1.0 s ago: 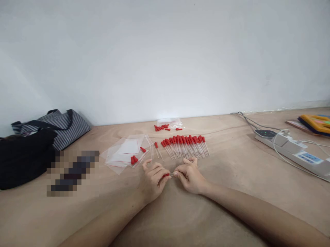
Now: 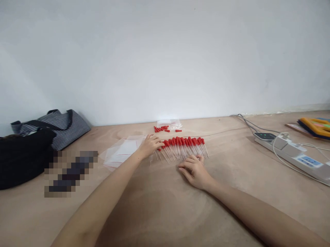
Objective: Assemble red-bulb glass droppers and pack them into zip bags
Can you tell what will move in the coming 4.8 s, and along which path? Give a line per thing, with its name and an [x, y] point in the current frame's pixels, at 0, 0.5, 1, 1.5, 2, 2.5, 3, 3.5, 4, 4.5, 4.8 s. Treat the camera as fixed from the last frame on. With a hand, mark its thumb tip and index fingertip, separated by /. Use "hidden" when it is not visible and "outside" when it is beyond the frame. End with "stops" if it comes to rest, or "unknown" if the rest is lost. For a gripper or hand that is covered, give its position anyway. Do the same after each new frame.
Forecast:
red rubber bulb: hidden hidden hidden hidden [148, 168] [149, 165] [160, 176] [161, 174] [162, 172] [161, 169] [160, 168]
glass dropper tube: hidden hidden hidden hidden [165, 166] [168, 164] [177, 176] [174, 170] stops
red rubber bulb: [142, 152] [143, 152] [146, 155] [150, 159] [155, 164] [153, 161] stops
clear zip bag: [142, 153] [142, 153] [150, 158] [155, 164] [149, 173] [147, 175] hidden hidden hidden hidden hidden
left hand: [159, 145]/[163, 147] [143, 156]/[145, 148] [157, 155]/[156, 145] [160, 159]/[160, 151] [154, 169]/[156, 157] [149, 167]/[152, 160] [160, 177]/[165, 175] [162, 175]/[167, 174] [163, 174]/[167, 173] [162, 171]/[164, 170] [161, 170]/[163, 169]
right hand: [181, 168]/[179, 170] [181, 170]/[179, 171] [181, 171]/[178, 172] [181, 171]/[178, 172] [167, 177]/[173, 173] [173, 166]/[177, 170] [187, 175]/[189, 176] [178, 175]/[180, 173] [181, 170]/[183, 171] [181, 167]/[181, 170] [180, 168]/[181, 171]

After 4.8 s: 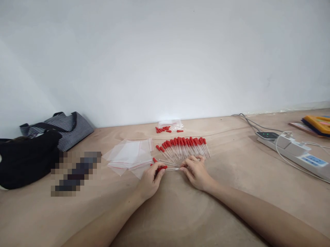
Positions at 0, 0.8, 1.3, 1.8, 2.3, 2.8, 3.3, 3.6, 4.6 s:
red rubber bulb: [162, 167] [163, 170] [163, 173] [161, 168] [162, 173] [164, 176] [164, 172] [164, 174] [161, 149]
glass dropper tube: [174, 169] [173, 169] [173, 172] [173, 168] [173, 171] [174, 174] [174, 172] [174, 173] [168, 155]
left hand: [164, 170]/[166, 169] [165, 171]/[167, 171] [166, 173]/[167, 174] [166, 169]/[167, 167] [167, 173]/[168, 172] [169, 176]/[171, 176] [169, 175]/[169, 168] [167, 173]/[168, 174] [157, 169]/[156, 162]
right hand: [182, 168]/[183, 171] [179, 170]/[176, 170] [179, 172]/[176, 172] [179, 168]/[177, 173] [178, 171]/[176, 173] [177, 172]/[178, 178] [177, 170]/[178, 178] [178, 172]/[178, 175] [172, 152]/[171, 154]

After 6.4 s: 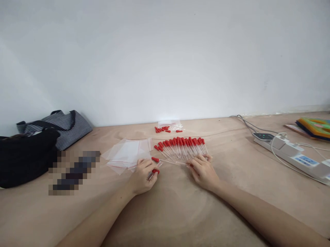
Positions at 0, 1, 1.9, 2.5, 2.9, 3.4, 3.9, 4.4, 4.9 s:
red rubber bulb: [156, 172] [164, 171] [166, 178] [167, 179] [164, 174] [159, 148] stops
glass dropper tube: [180, 164] [175, 171] [174, 176] [173, 179] [173, 175] [167, 155] stops
red rubber bulb: [155, 160] [155, 160] [155, 160] [155, 160] [155, 160] [156, 160] [155, 162] [155, 162] [160, 167]
glass dropper tube: [169, 162] [169, 162] [169, 162] [169, 162] [169, 162] [169, 162] [169, 162] [169, 163] [176, 167]
left hand: [157, 172]/[160, 173] [166, 172]/[168, 172] [168, 177]/[169, 181] [170, 180]/[170, 182] [167, 174]/[166, 172] [151, 163]/[155, 159] [152, 163]/[156, 161] [154, 163]/[157, 163] [161, 169]/[161, 168]
right hand: [189, 165]/[187, 167] [180, 173]/[177, 175] [180, 176]/[178, 178] [175, 175]/[179, 186] [175, 173]/[177, 181] [171, 148]/[172, 152] [167, 155]/[170, 155] [173, 162]/[175, 163] [185, 169]/[180, 168]

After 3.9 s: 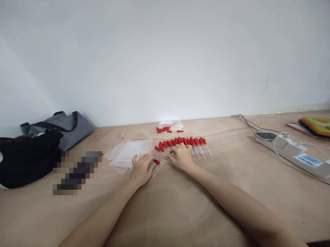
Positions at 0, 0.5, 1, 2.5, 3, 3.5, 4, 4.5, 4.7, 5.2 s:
red rubber bulb: [157, 162] [156, 161] [162, 167] [167, 176] [169, 179] [167, 166] [161, 148] [159, 147] stops
glass dropper tube: [168, 162] [171, 162] [178, 166] [176, 175] [175, 179] [176, 170] [170, 161] [166, 155] stops
left hand: [153, 163]/[158, 161] [156, 163]/[158, 163] [163, 169]/[162, 168] [169, 177]/[170, 179] [171, 179]/[171, 182] [165, 172]/[159, 155] [160, 143]/[159, 145] [161, 138]/[159, 137] [159, 141]/[159, 139] [152, 191]/[158, 176]
right hand: [168, 155]/[171, 155] [174, 162]/[177, 163] [187, 169]/[181, 168] [181, 175]/[179, 179] [178, 176]/[179, 186] [178, 168]/[178, 178] [176, 171]/[175, 172] [179, 169]/[178, 172] [179, 170]/[178, 172] [179, 172]/[177, 173]

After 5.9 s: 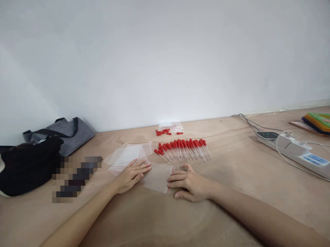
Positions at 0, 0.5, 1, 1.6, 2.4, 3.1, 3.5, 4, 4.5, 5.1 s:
clear zip bag: [157, 178] [159, 181] [160, 181] [160, 182] [160, 180] [159, 180] [160, 181] [164, 182] [167, 184] [167, 183]
pair of red-bulb droppers: hidden hidden hidden [188, 149] [186, 147] [186, 140] [190, 163] [174, 183] [172, 187] [168, 185]
left hand: [144, 175]/[152, 169] [170, 196]/[170, 169] [169, 195]/[171, 172] [167, 193]/[167, 168] [169, 193]/[167, 169] [169, 194]/[167, 170] [169, 193]/[167, 169] [177, 194]/[175, 170] [157, 198]/[163, 178] [161, 195]/[165, 180]
right hand: [175, 197]/[166, 189] [185, 188]/[179, 184] [183, 186]/[176, 182] [185, 215]/[167, 189] [178, 138]/[181, 138] [184, 130]/[185, 134] [197, 150]/[198, 154] [180, 181]/[179, 180] [179, 185]/[180, 184] [188, 147]/[188, 150]

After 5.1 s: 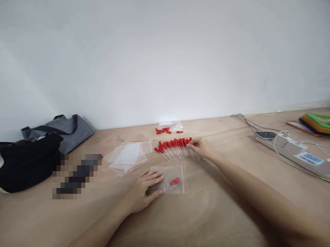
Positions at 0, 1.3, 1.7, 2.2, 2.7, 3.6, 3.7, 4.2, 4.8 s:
pair of red-bulb droppers: [195, 148] [188, 171] [175, 186] [168, 186] stops
red-bulb glass dropper: hidden hidden hidden [193, 146] [194, 145] [173, 173] [170, 176] [166, 178] [166, 177]
right hand: [187, 145]/[188, 148] [195, 162]/[195, 165] [183, 185]/[185, 182] [185, 161]/[186, 161] [190, 136]/[191, 138] [181, 169]/[183, 169] [178, 172]/[180, 170] [172, 177]/[175, 180] [194, 142]/[194, 140]

